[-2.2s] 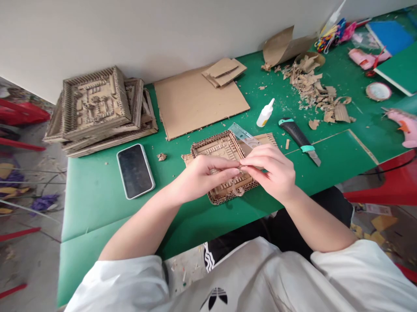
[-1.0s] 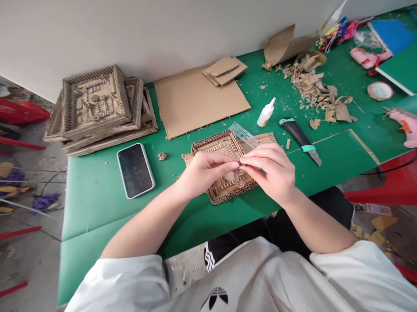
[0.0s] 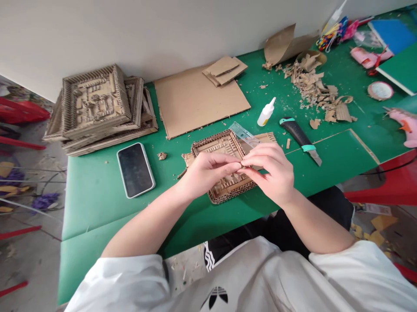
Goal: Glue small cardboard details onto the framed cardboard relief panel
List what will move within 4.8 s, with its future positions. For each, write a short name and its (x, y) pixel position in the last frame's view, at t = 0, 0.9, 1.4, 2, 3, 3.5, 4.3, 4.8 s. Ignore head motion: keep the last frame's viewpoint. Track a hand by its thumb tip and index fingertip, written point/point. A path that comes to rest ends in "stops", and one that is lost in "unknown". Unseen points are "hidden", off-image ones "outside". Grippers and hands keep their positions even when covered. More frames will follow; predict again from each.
small rolled cardboard ornament: (242, 166) (244, 168) (238, 162) (238, 163) (239, 167) (238, 163) (239, 162) (233, 158)
left hand: (243, 167)/(247, 166) (249, 174)/(249, 170) (240, 161)/(242, 150) (241, 164)/(238, 136) (243, 173)/(241, 143) (240, 162)/(237, 137) (239, 162)/(234, 147) (233, 159)/(229, 146)
right hand: (241, 167)/(242, 166) (237, 171)/(243, 172) (241, 166)/(235, 160) (236, 168)/(237, 164) (236, 173)/(236, 168) (238, 169)/(235, 164) (233, 168)/(235, 160) (235, 166)/(230, 154)

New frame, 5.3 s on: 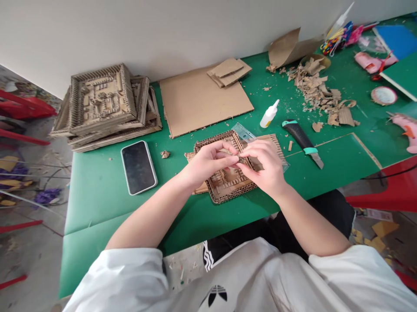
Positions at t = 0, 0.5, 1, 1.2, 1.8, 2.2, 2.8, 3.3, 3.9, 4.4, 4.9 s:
small rolled cardboard ornament: (239, 158) (244, 160) (243, 162) (241, 161) (235, 153) (229, 145) (266, 128) (311, 161) (307, 162) stops
white glue bottle with yellow label: (269, 115) (269, 115) (269, 115) (269, 115) (269, 116) (272, 114) (360, 107) (387, 119) (353, 130) (348, 126) (348, 125)
left hand: (241, 159)/(236, 155) (244, 162)/(237, 157) (241, 165)/(236, 148) (240, 165)/(236, 158) (232, 159)/(231, 153) (227, 150)/(225, 146) (262, 135)/(263, 126) (308, 166)/(309, 163) (303, 167)/(307, 163) (303, 164)/(303, 162) (310, 164)/(299, 161)
right hand: (239, 164)/(240, 157) (240, 163)/(243, 157) (246, 170)/(245, 159) (266, 152)/(266, 138) (263, 120)/(268, 115) (273, 126)/(266, 102) (370, 91)/(340, 108) (357, 114)/(365, 125) (338, 135)/(327, 125) (362, 107)/(319, 122) (341, 119)/(314, 119)

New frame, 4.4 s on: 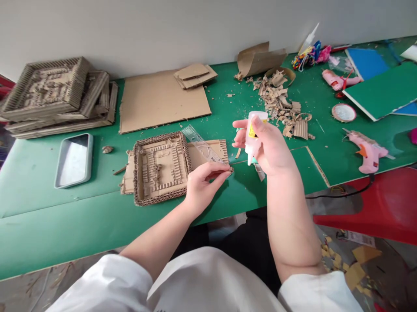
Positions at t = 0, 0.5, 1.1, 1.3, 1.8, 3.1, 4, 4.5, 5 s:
white glue bottle with yellow label: (255, 134) (254, 133) (267, 133) (265, 133) (253, 141) (253, 143) (254, 141) stops
right hand: (255, 114)/(236, 128) (239, 125)/(231, 124) (265, 109)/(246, 119) (276, 104)/(251, 128) (241, 122)/(246, 145) (256, 117)/(251, 145) (259, 117)/(253, 145) stops

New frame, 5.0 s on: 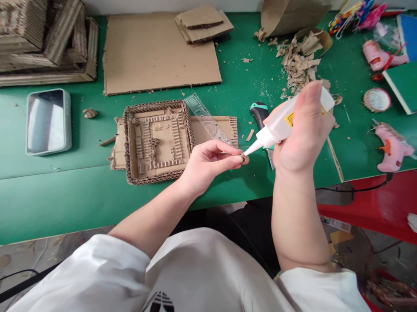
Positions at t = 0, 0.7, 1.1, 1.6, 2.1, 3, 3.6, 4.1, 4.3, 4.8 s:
white glue bottle with yellow label: (291, 118) (293, 117) (291, 117) (309, 115) (356, 73) (290, 117) stops
right hand: (314, 81)/(287, 121) (319, 77)/(284, 125) (312, 76)/(283, 118) (341, 83)/(283, 118) (333, 90)/(355, 71) (268, 147)/(268, 147) (245, 156)/(243, 156) stops

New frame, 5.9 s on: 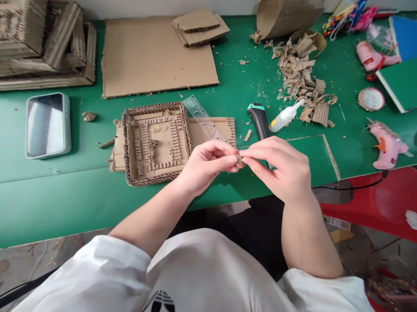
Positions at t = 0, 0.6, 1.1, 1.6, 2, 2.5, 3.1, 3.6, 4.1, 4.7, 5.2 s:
small rolled cardboard ornament: (239, 159) (237, 158) (236, 153) (231, 149) (238, 155) (238, 156) (236, 155) (234, 153) (234, 152) (233, 148) (231, 149)
left hand: (238, 161)/(235, 154) (238, 158)/(230, 156) (238, 159)/(234, 147) (233, 153)/(227, 144) (238, 161)/(236, 149) (239, 162)/(239, 149) (238, 164)/(240, 149) (237, 163)/(234, 148) (237, 162)/(233, 147) (234, 157)/(230, 138) (234, 156)/(231, 141)
right hand: (246, 159)/(239, 157) (246, 158)/(242, 160) (244, 152)/(242, 156) (246, 155)/(232, 149) (248, 154)/(242, 156) (246, 155)/(245, 158) (245, 156)/(237, 152) (242, 157)/(238, 154) (241, 155)/(236, 153) (243, 155)/(237, 150) (242, 159)/(237, 161)

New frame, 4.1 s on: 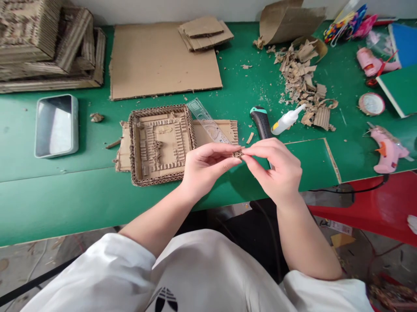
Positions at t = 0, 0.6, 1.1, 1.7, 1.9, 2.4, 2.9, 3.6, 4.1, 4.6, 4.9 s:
small rolled cardboard ornament: (238, 154) (237, 150) (236, 151) (239, 155) (239, 154) (167, 133) (172, 140) (172, 145) (171, 146) (166, 141) (150, 125)
white glue bottle with yellow label: (287, 120) (287, 120) (287, 120) (287, 120) (287, 120) (287, 120) (287, 120) (287, 120) (287, 120) (294, 116) (217, 109)
left hand: (241, 164)/(237, 150) (238, 160)/(235, 141) (238, 159)/(236, 144) (238, 158)/(235, 128) (239, 157)/(231, 126) (167, 138)/(170, 130) (172, 143)/(176, 143) (170, 145)/(178, 141) (167, 146)/(176, 141) (164, 142)/(171, 137) (150, 129)/(155, 119)
right hand: (245, 157)/(240, 155) (246, 157)/(241, 153) (246, 161)/(241, 163) (243, 157)/(235, 150) (240, 160)/(233, 152) (327, 129)/(333, 114) (307, 129)/(328, 107) (293, 130)/(315, 108) (277, 135)/(304, 110) (277, 125)/(298, 105) (205, 122)/(214, 82)

